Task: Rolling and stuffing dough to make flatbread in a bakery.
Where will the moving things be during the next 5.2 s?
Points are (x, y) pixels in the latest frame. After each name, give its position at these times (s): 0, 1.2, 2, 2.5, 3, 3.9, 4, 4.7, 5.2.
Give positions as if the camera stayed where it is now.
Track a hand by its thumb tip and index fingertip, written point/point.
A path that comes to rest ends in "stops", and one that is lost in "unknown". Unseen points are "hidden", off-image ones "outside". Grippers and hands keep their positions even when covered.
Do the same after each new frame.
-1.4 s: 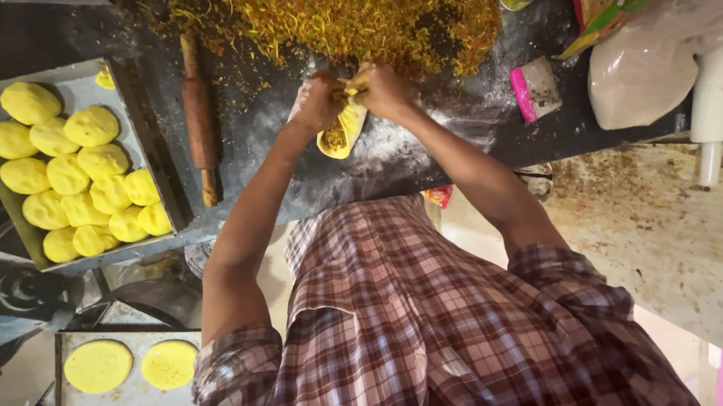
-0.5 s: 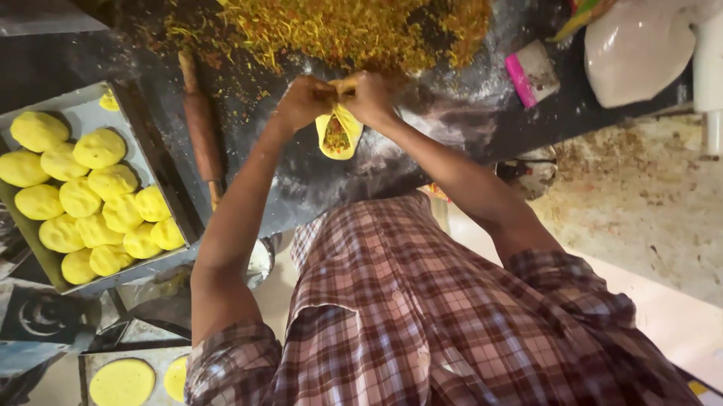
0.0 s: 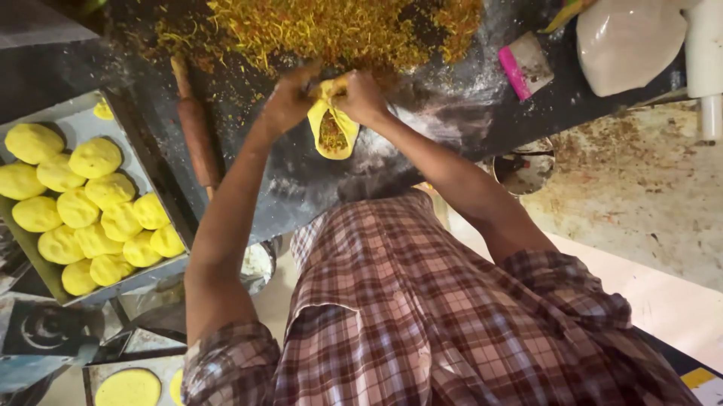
stuffed yellow dough flatbread: (333, 122) (347, 119) (347, 127) (341, 129) (339, 127) (343, 126) (342, 125) (336, 125) (329, 120)
left hand: (317, 92)/(324, 60) (336, 129)/(324, 102) (336, 130)/(334, 103) (335, 129)/(338, 106) (334, 131)/(338, 104) (334, 130)/(338, 105) (335, 127)/(339, 102) (332, 122)/(334, 101) (310, 118)/(282, 83)
right hand: (332, 99)/(329, 91) (358, 121)/(349, 113) (362, 109)/(350, 98) (364, 133)/(345, 121) (353, 123)/(347, 116) (369, 130)/(362, 115) (367, 131)/(364, 118) (339, 131)/(339, 113) (340, 118)/(332, 104)

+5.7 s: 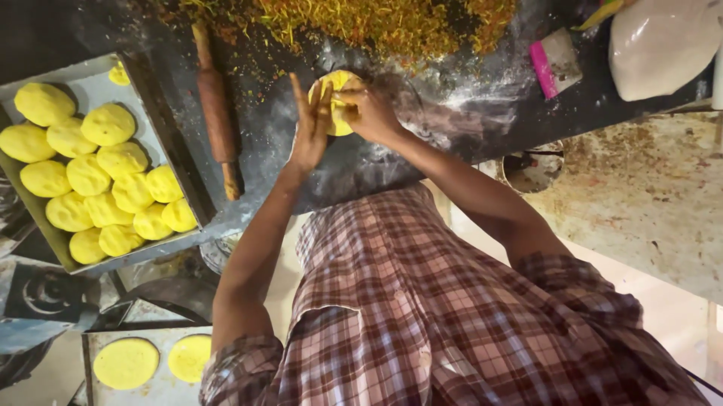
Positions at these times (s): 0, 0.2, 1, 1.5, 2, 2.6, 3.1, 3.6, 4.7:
stuffed yellow dough flatbread: (337, 103) (341, 105) (340, 115) (332, 109) (283, 138) (296, 117) (295, 101) (274, 113) (295, 111)
left hand: (325, 109)/(292, 79) (315, 100)/(272, 76) (284, 98)/(270, 73) (263, 118)/(283, 98) (246, 131)/(272, 113) (269, 114)/(287, 94) (274, 106)/(282, 79) (254, 124)/(254, 95) (254, 113)/(278, 93)
right hand: (339, 111)/(334, 98) (338, 108)/(336, 96) (335, 101)/(337, 89) (342, 86)/(343, 81) (379, 75)/(374, 32) (429, 33)/(433, 1) unknown

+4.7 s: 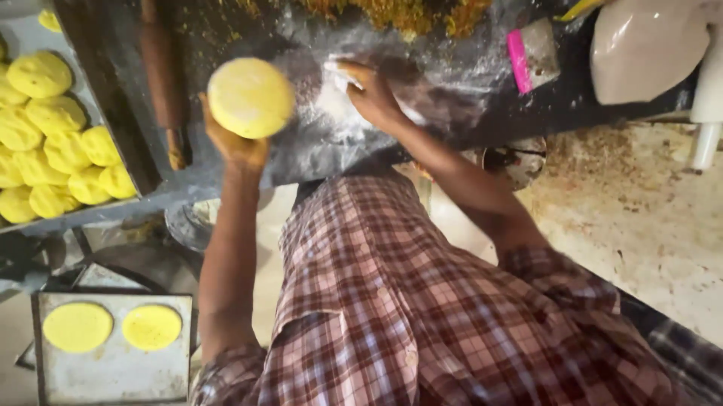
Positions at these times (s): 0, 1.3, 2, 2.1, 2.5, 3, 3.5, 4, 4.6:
stuffed yellow dough flatbread: (251, 98) (323, 80) (305, 85) (307, 93) (305, 82) (311, 83) (295, 85) (297, 86) (304, 89)
left hand: (201, 98)/(231, 76) (262, 86)/(283, 73) (268, 103)/(272, 85) (244, 78)/(272, 68) (229, 85)/(259, 68) (240, 109)/(274, 94) (205, 73)/(253, 63) (245, 125)/(261, 100) (228, 77)/(261, 54)
right hand: (350, 90)/(335, 70) (332, 44)/(330, 18) (329, 69)/(312, 39) (325, 85)/(338, 44) (300, 28)/(307, 3) (287, 54)/(286, 14) (304, 25)/outside (259, 65)/(267, 19) (297, 32)/outside

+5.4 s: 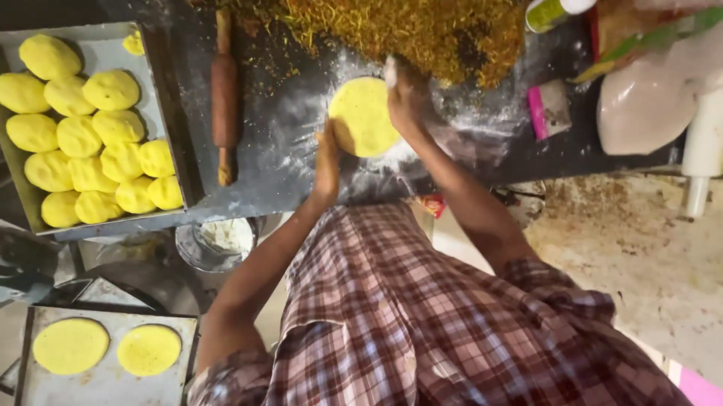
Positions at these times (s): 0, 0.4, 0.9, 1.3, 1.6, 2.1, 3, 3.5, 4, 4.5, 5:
stuffed yellow dough flatbread: (366, 116) (376, 115) (382, 115) (388, 112) (387, 109) (386, 111) (388, 121) (387, 113) (385, 111) (379, 115) (373, 118)
left hand: (319, 135)/(329, 120) (311, 103)/(336, 98) (374, 157)/(363, 121) (373, 168)/(371, 138) (370, 170)/(371, 139) (369, 170)/(369, 145) (369, 179)/(372, 148) (371, 178)/(373, 146) (366, 173)/(368, 149) (363, 173)/(362, 151) (343, 184)/(334, 164)
right hand: (395, 79)/(396, 64) (375, 60)/(396, 21) (378, 62)/(405, 18) (361, 74)/(376, 34) (349, 33)/outside (367, 92)/(380, 57) (368, 98)/(379, 60) (352, 22)/outside (362, 102)/(373, 68) (355, 52)/(368, 13) (399, 89)/(408, 53)

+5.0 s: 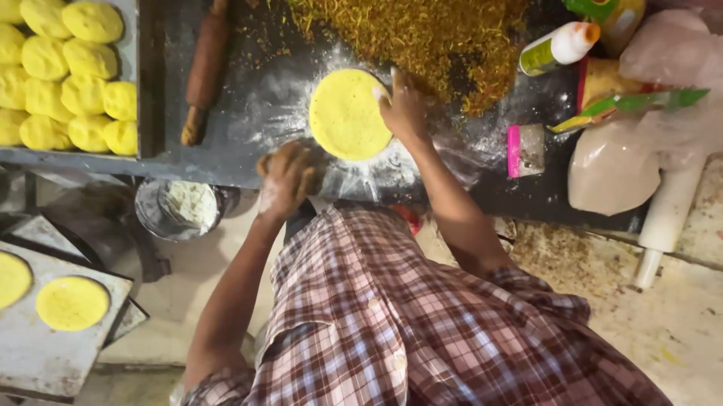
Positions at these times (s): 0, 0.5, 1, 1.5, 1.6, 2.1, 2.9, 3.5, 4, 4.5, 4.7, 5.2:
stuffed yellow dough flatbread: (351, 115) (324, 134) (198, 261) (43, 389) (20, 365) stops
wooden rolling pin: (207, 61) (207, 61) (207, 61) (207, 61) (207, 61) (207, 61) (207, 61) (197, 59) (209, 88) (182, 96) (179, 115) (205, 125)
plain yellow dough piece: (93, 21) (93, 21) (93, 21) (93, 21) (93, 21) (93, 21) (93, 21) (93, 21) (93, 21) (93, 21) (93, 21) (41, 24)
left hand: (310, 170)/(305, 149) (254, 210)/(246, 200) (170, 301)/(167, 284) outside outside (145, 346)/(144, 355) (235, 191)/(228, 178) (206, 100)/(164, 67) (208, 118)/(185, 96) (208, 127)/(191, 101) (219, 141)/(206, 116) (226, 146)/(221, 123)
right hand: (380, 92)/(393, 60) (339, 129)/(332, 114) (180, 271)/(165, 260) (15, 393)/(4, 359) (44, 355)/(33, 330) (256, 255)/(248, 241) (357, 152)/(358, 119) (419, 59)/(424, 51) unknown

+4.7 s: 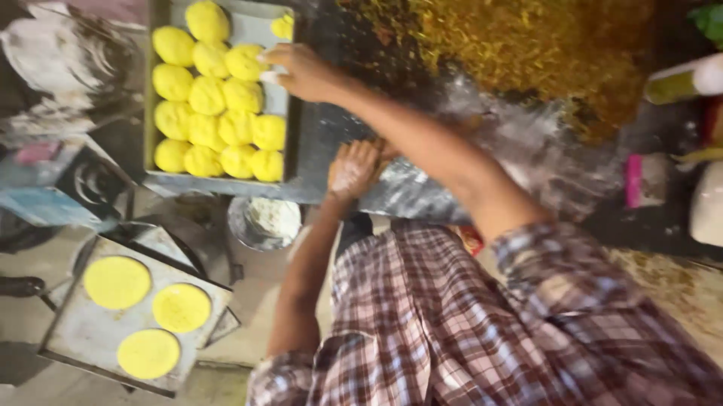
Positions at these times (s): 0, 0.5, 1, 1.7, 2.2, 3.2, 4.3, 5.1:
wooden rolling pin: (395, 147) (409, 153) (472, 165) (511, 177) (602, 207) (558, 250) (567, 214) (536, 244)
plain yellow dough piece: (246, 62) (347, 78) (503, 171) (504, 169) (500, 174) (485, 176) (486, 173) (477, 157)
left hand: (385, 164)/(376, 141) (385, 168)/(383, 147) (386, 168)/(375, 141) (409, 171)/(389, 154) (488, 182)/(460, 158) (454, 232)/(466, 215) (461, 201)/(438, 170) (442, 227)/(432, 203)
right hand: (274, 77)/(266, 57) (346, 75)/(351, 41) (508, 185)/(507, 160) (473, 205)/(490, 169) (545, 155)/(550, 146) (492, 164)/(496, 149) (530, 190)/(535, 185) (517, 178)/(524, 166)

